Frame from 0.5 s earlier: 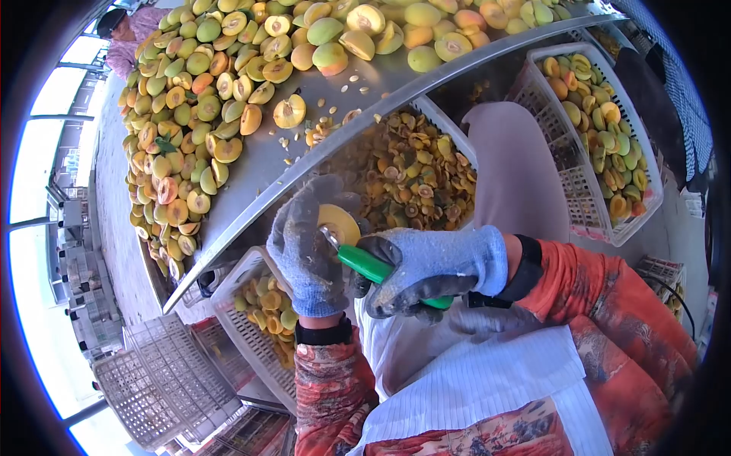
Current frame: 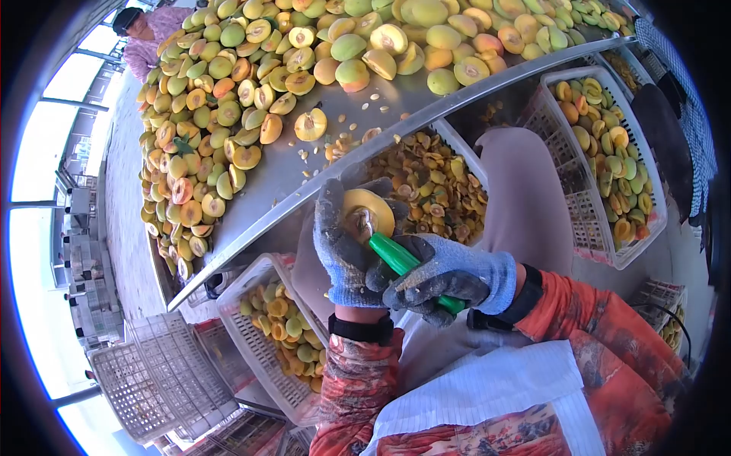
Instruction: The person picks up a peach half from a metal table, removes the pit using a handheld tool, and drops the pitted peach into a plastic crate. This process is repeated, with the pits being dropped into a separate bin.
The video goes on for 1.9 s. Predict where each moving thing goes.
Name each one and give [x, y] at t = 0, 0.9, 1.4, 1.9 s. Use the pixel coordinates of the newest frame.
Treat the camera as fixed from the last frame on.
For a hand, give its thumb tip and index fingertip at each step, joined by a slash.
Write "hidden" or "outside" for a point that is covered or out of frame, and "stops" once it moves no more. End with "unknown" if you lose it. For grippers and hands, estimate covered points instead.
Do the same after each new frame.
yellow peach half: [367, 215] [365, 217] [380, 244] [335, 258]
green-handled pitting tool: [403, 262] [411, 231] [400, 211] [388, 265]
left hand: [329, 188]/[352, 171] [339, 225]/[330, 179] [370, 246]/[372, 213] [301, 251]/[319, 220]
right hand: [400, 295]/[380, 286] [388, 223]/[377, 214] [393, 235]/[391, 211] [392, 283]/[388, 253]

